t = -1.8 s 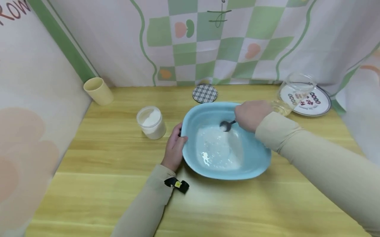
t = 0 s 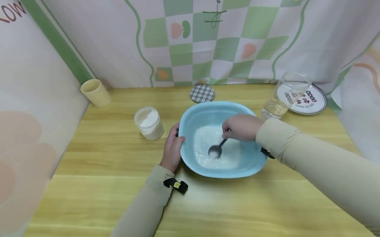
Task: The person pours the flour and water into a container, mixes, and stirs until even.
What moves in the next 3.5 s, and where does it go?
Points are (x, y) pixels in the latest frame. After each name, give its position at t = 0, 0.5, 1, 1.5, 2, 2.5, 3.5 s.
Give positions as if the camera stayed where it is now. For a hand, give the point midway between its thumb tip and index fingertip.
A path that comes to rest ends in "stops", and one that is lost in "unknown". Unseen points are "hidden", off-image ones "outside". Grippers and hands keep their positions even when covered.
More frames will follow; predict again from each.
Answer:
metal spoon: (220, 146) (225, 150) (231, 154) (229, 136) (224, 122) (212, 156) (220, 118)

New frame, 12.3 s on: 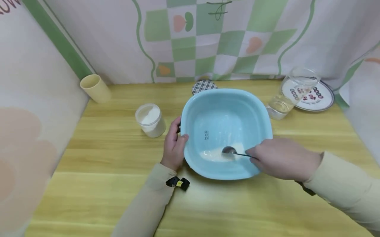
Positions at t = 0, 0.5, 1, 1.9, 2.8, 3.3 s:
metal spoon: (236, 153) (251, 136) (251, 143) (235, 162) (250, 151) (244, 153)
right hand: (259, 157) (276, 145) (277, 155) (264, 170) (271, 155) (263, 159)

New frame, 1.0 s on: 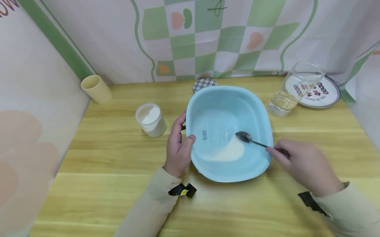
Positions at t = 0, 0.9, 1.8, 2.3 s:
metal spoon: (253, 142) (237, 161) (252, 150) (246, 152)
right hand: (279, 154) (267, 169) (273, 154) (266, 158)

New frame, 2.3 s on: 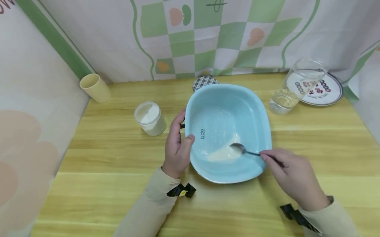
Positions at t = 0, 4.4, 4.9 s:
metal spoon: (246, 151) (239, 140) (243, 140)
right hand: (266, 157) (263, 142) unknown

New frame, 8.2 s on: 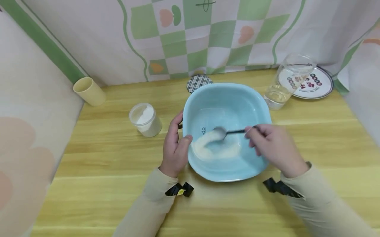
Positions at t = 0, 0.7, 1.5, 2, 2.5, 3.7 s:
metal spoon: (229, 132) (251, 133) (253, 120) (251, 129) hidden (253, 129)
left hand: (196, 123) (187, 120) (182, 120) (185, 121) stops
right hand: (256, 138) (264, 134) (276, 130) (281, 128) unknown

